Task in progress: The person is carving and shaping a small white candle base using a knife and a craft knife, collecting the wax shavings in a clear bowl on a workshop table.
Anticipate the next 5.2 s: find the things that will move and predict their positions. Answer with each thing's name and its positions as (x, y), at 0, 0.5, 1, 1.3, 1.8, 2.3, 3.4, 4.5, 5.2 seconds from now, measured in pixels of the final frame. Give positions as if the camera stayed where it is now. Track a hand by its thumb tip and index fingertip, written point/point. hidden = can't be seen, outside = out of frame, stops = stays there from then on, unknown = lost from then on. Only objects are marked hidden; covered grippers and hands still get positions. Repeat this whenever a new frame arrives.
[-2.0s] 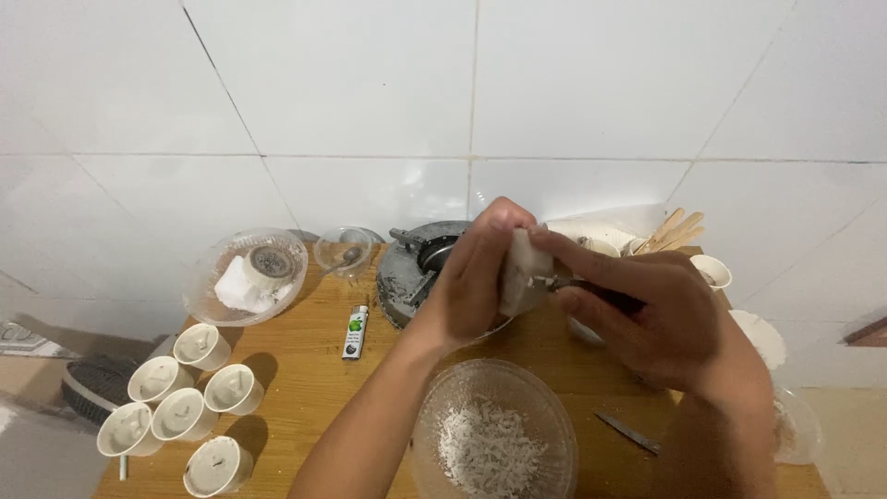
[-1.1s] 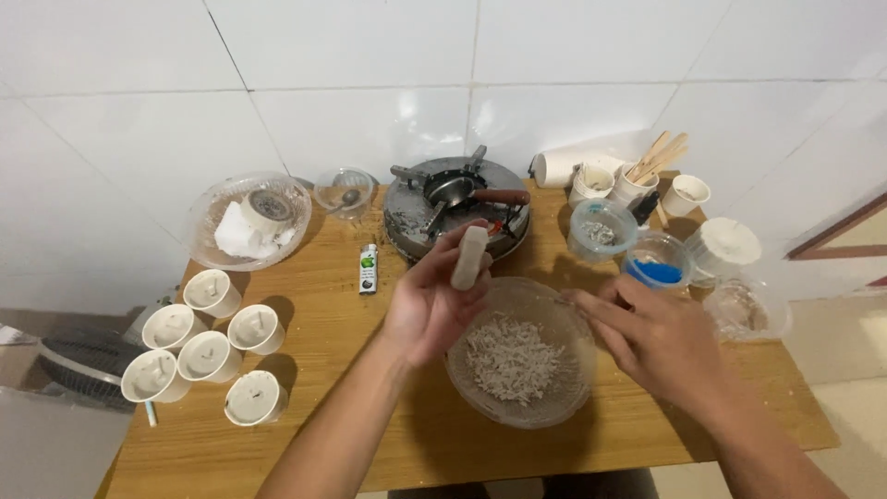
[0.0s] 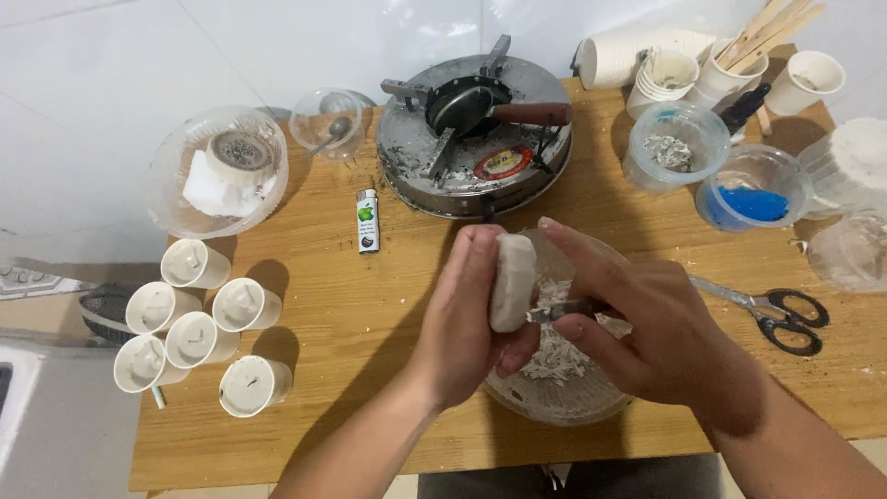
white wax candle base: (513, 281) (519, 283) (522, 292) (528, 298) (532, 300) (533, 304) (541, 309) stops
craft knife with dark handle: (568, 309) (559, 315) (566, 324) (569, 329) (573, 330) (574, 330) (583, 334) stops
left hand: (487, 231)/(511, 255) (487, 236)/(522, 251) (489, 251)/(523, 265) (498, 255)/(530, 270) (502, 260)/(533, 272) (504, 263)/(528, 277) (514, 274)/(537, 275) (519, 278)/(538, 281) (521, 279)/(540, 281)
right hand: (561, 323)/(555, 230) (549, 330)/(544, 242) (547, 342)/(537, 245) (551, 354)/(539, 251) (555, 353)/(539, 256) (554, 354)/(538, 259) (562, 361)/(536, 267) (564, 355)/(537, 267) (568, 354)/(540, 268)

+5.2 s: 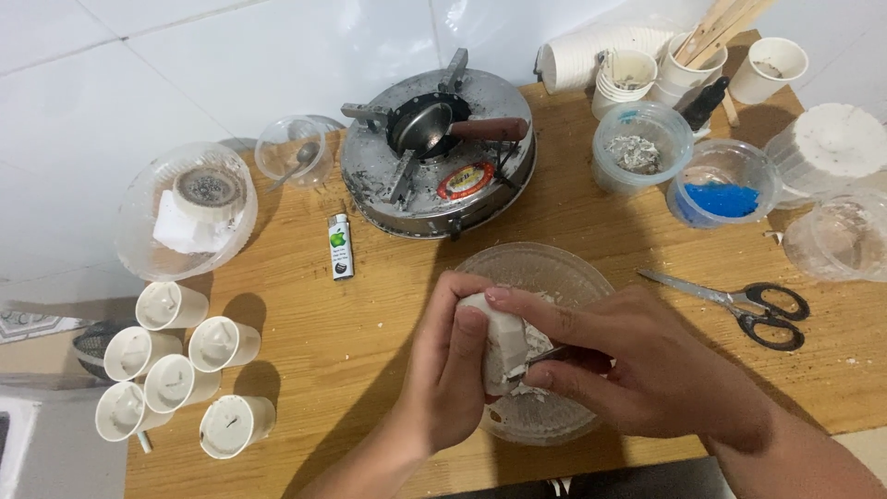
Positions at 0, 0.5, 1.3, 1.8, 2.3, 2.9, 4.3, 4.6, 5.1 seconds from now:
craft knife with dark handle: (546, 358) (548, 357) (552, 357) (554, 355) (555, 355) (556, 353) (563, 345) (563, 343) (565, 338)
right hand: (529, 381)/(494, 295) (531, 378)/(495, 297) (531, 380)/(495, 298) (533, 377)/(497, 301) (535, 375)/(495, 300) (536, 374)/(500, 299) (537, 363)/(499, 292) (536, 363)/(500, 292) (543, 350)/(504, 302)

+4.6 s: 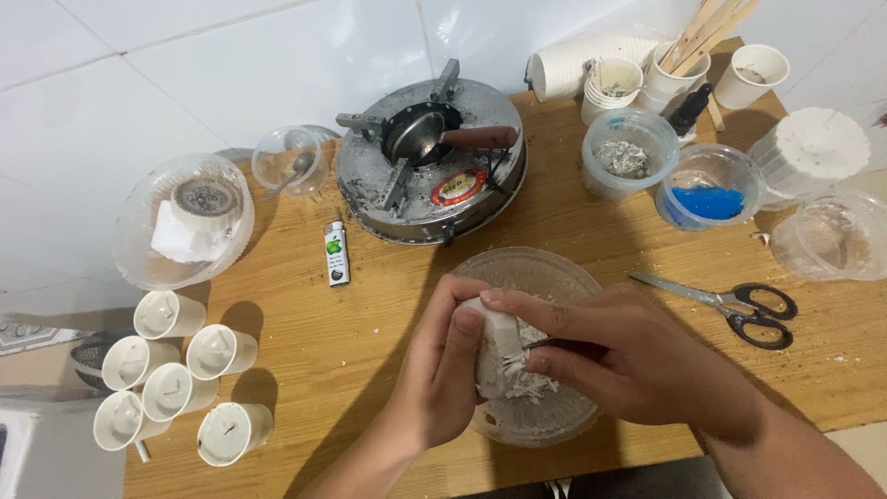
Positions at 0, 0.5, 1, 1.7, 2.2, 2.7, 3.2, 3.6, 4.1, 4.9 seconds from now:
white wax candle base: (496, 347) (502, 351) (460, 313) (382, 306) (421, 309) (459, 353) (477, 303) (471, 284) (455, 275) (443, 270)
craft knife with dark handle: (552, 344) (554, 339) (555, 310) (525, 335) (598, 256) (519, 285) (549, 214) (554, 225) (521, 259) (510, 245)
left hand: (470, 308)/(499, 311) (474, 319)/(506, 312) (422, 279)/(462, 282) (353, 247)/(416, 302) (412, 251)/(446, 292) (441, 268)/(474, 369) (490, 313)/(509, 290) (472, 293)/(481, 257) (480, 290)/(471, 262) (462, 273)/(449, 250)
right hand: (526, 364)/(490, 295) (533, 351)/(494, 305) (533, 321)/(499, 270) (579, 344)/(520, 333) (565, 281)/(563, 264) (472, 339)/(468, 314) (551, 220)/(508, 247) (549, 238)/(532, 260) (546, 278)/(510, 246) (543, 277)/(527, 250)

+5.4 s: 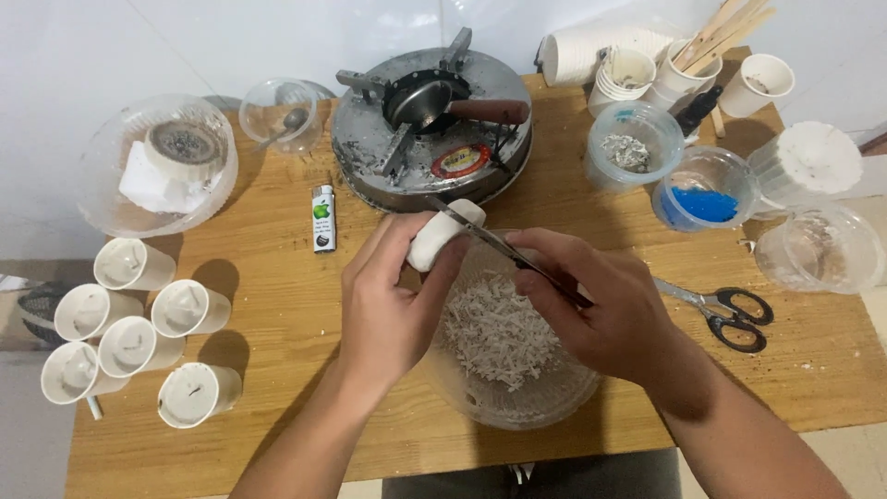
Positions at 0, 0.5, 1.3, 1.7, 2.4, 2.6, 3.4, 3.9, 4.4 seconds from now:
white wax candle base: (445, 234) (432, 232) (432, 232) (439, 237) (443, 242) (446, 240) (697, 375) (685, 368) (684, 369)
craft knife with dark handle: (506, 249) (483, 245) (480, 245) (479, 243) (481, 246) (489, 245) (748, 402) (732, 391) (731, 391)
left hand: (464, 236)/(452, 220) (446, 235)/(431, 224) (446, 236)/(429, 219) (450, 240)/(438, 222) (454, 245)/(444, 225) (458, 246)/(443, 228) (692, 395)/(677, 367) (684, 380)/(672, 367) (683, 379)/(674, 372)
right hand: (525, 273)/(515, 231) (521, 284)/(497, 237) (525, 291)/(493, 242) (529, 295)/(498, 243) (533, 297)/(497, 246) (536, 295)/(501, 247) (771, 458)/(762, 412) (767, 448)/(745, 396) (767, 448)/(738, 396)

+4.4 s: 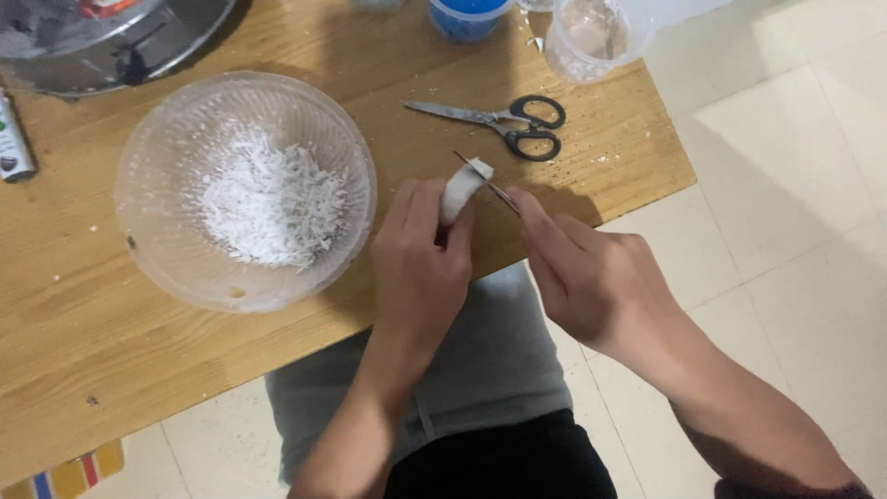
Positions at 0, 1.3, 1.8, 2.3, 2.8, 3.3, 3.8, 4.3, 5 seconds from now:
left hand: (464, 201)/(457, 196) (454, 199)/(450, 207) (462, 196)/(457, 205) (463, 199)/(456, 199) (458, 203)/(453, 195) (467, 192)/(463, 199) (471, 190)/(462, 209) (475, 191)/(465, 205) (483, 191)/(473, 198)
right hand: (539, 240)/(508, 199) (539, 244)/(513, 193) (542, 246)/(514, 194) (557, 254)/(528, 203) (552, 256)/(531, 203) (539, 255)/(519, 205) stops

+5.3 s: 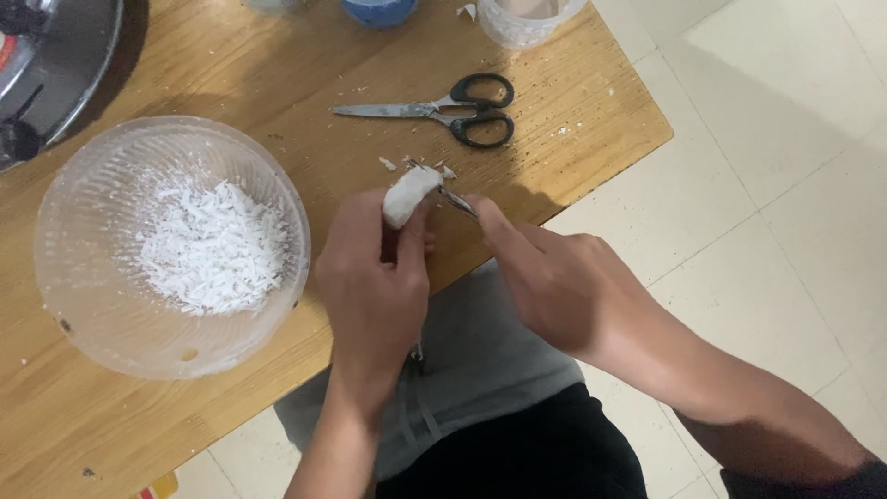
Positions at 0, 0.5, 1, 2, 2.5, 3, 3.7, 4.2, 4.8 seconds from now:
left hand: (425, 204)/(416, 215) (415, 207)/(415, 216) (417, 207)/(407, 224) (420, 208)/(409, 228) (423, 208)/(413, 216) (421, 211)/(413, 224) (424, 216)/(417, 223) (420, 217)/(418, 221) (423, 218)/(414, 234)
right hand: (511, 258)/(477, 202) (499, 260)/(474, 206) (496, 277)/(483, 218) (491, 271)/(478, 210) (496, 271)/(480, 211) (486, 258)/(474, 205) (494, 267)/(480, 210) (500, 268)/(479, 213) (494, 257)/(472, 199)

